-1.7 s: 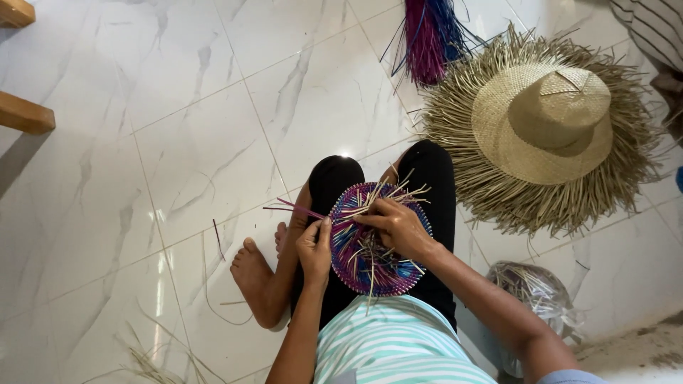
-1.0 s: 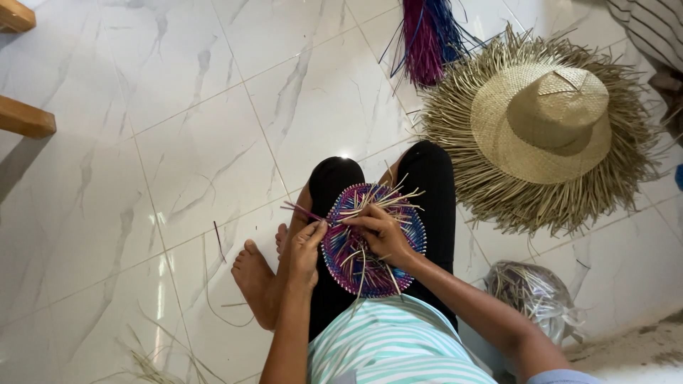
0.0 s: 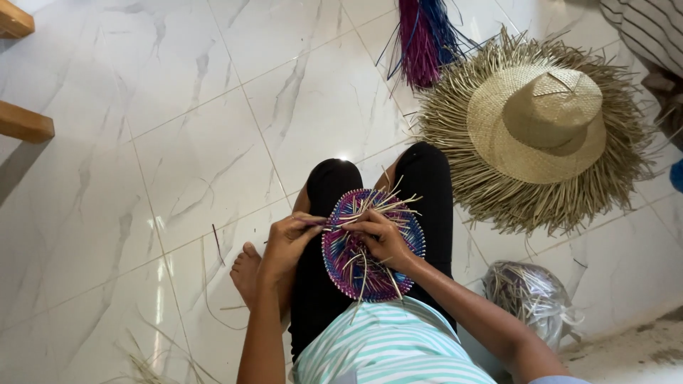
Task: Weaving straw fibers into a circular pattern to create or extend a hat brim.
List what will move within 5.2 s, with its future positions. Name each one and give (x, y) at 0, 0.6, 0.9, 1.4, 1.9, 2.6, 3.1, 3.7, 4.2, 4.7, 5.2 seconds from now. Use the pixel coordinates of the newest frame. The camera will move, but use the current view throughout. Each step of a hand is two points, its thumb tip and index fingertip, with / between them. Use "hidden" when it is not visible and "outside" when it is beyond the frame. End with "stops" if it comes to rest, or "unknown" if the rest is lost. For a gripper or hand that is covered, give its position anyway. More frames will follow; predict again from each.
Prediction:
left hand: (322, 230)/(326, 223) (320, 233)/(321, 231) (323, 234)/(324, 231) (323, 234)/(324, 229) (325, 232)/(324, 228) (326, 232)/(325, 226) (339, 236)/(327, 236) (335, 230)/(328, 233) (333, 231)/(329, 231) (322, 230)/(326, 233) (322, 230)/(326, 234)
right hand: (359, 235)/(344, 229) (358, 235)/(345, 229) (359, 236)/(343, 230) (359, 235)/(344, 230) (359, 234)/(343, 230) (361, 233)/(345, 232) (359, 234)/(346, 233) (367, 232)/(353, 230) (402, 227)/(388, 226) (406, 226)/(392, 227) (408, 227)/(396, 226)

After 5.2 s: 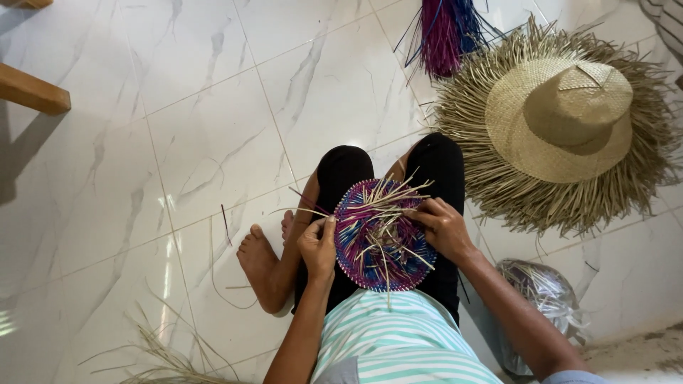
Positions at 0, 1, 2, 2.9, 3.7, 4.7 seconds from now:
right hand: (422, 219)/(410, 218) (439, 179)/(436, 167) (383, 213)/(363, 215) (376, 219)/(360, 218) (363, 222)/(354, 217) (360, 221)/(352, 216)

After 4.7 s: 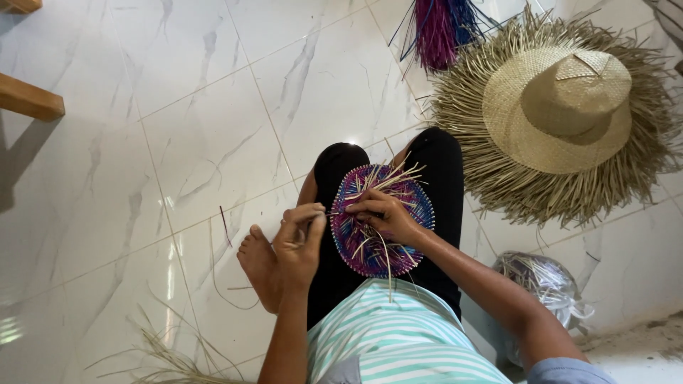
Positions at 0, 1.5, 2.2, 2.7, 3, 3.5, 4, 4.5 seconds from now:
small wooden weaving needle: hidden (355, 214) (375, 210) (387, 210) hidden hidden hidden hidden
left hand: (326, 214)/(323, 214) (359, 220)/(360, 223) (356, 223)/(357, 226) (330, 223)/(330, 219) (335, 226)/(333, 223) (336, 227)/(332, 225) (335, 225)/(331, 223) (335, 221)/(328, 217)
right hand: (358, 217)/(350, 212) (365, 217)/(362, 215) (389, 220)/(389, 220) (415, 206)/(416, 203) (366, 222)/(363, 213) (362, 221)/(358, 218) stops

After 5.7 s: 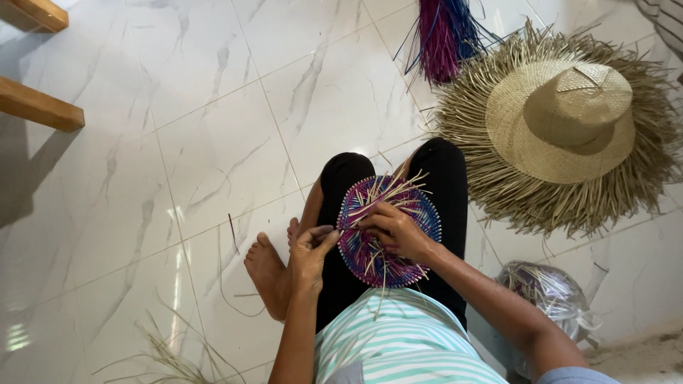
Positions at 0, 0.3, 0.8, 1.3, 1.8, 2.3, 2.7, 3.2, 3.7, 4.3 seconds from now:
left hand: (340, 232)/(331, 228) (340, 230)/(325, 221) (349, 232)/(324, 214) (343, 231)/(323, 216) (345, 232)/(320, 213) (340, 231)/(320, 214) (339, 227)/(317, 211) (336, 226)/(317, 210) (336, 225)/(321, 210) (318, 235)/(292, 222)
right hand: (366, 230)/(361, 229) (366, 229)/(360, 228) (371, 227)/(361, 226) (378, 221)/(370, 223) (413, 205)/(411, 207) (418, 205)/(417, 204) (434, 182)/(432, 173) (380, 223)/(365, 218) (385, 220)/(362, 218) (374, 229)/(359, 220)

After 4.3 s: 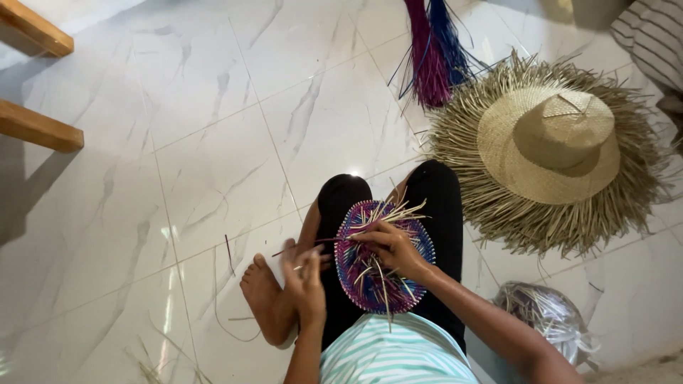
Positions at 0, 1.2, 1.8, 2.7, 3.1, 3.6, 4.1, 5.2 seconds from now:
left hand: (315, 255)/(289, 242) (337, 251)/(334, 250) (338, 252)/(336, 250) (339, 244)/(336, 242) (340, 248)/(337, 246) (337, 250)/(311, 250) (340, 244)/(340, 243) (344, 241)/(336, 247)

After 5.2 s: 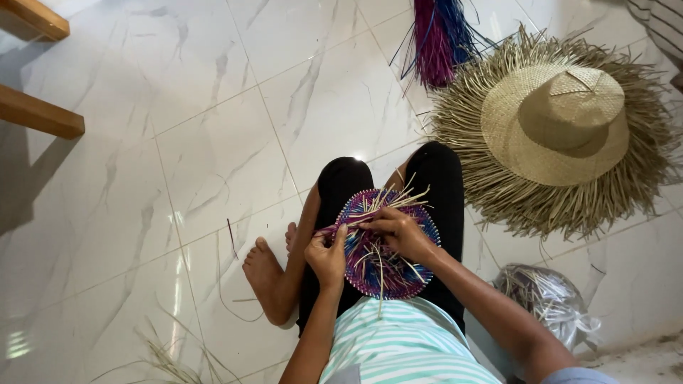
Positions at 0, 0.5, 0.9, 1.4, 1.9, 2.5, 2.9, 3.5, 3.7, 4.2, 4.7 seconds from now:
round purple and blue woven straw piece: (387, 244) (388, 244) (390, 243) (392, 245) (391, 240) (395, 241) (394, 240) (392, 213) (393, 214) (387, 196) (380, 239)
left hand: (348, 226)/(341, 232) (347, 226)/(338, 228) (344, 224)/(340, 226) (339, 226)/(342, 229) (341, 226)/(339, 226) (345, 216)/(345, 229) (342, 216)/(340, 240) (361, 224)/(362, 217) (351, 220)/(362, 226) (349, 220)/(351, 216) (320, 244)/(294, 217)
right hand: (379, 231)/(367, 230) (431, 219)/(414, 219) (438, 216)/(427, 217) (439, 216)/(425, 214) (419, 214)/(428, 198) (430, 196)/(425, 204) (435, 192)/(430, 206) (436, 184)/(432, 180) (439, 185)/(431, 184) (439, 197)/(443, 188) (442, 227)/(443, 225)

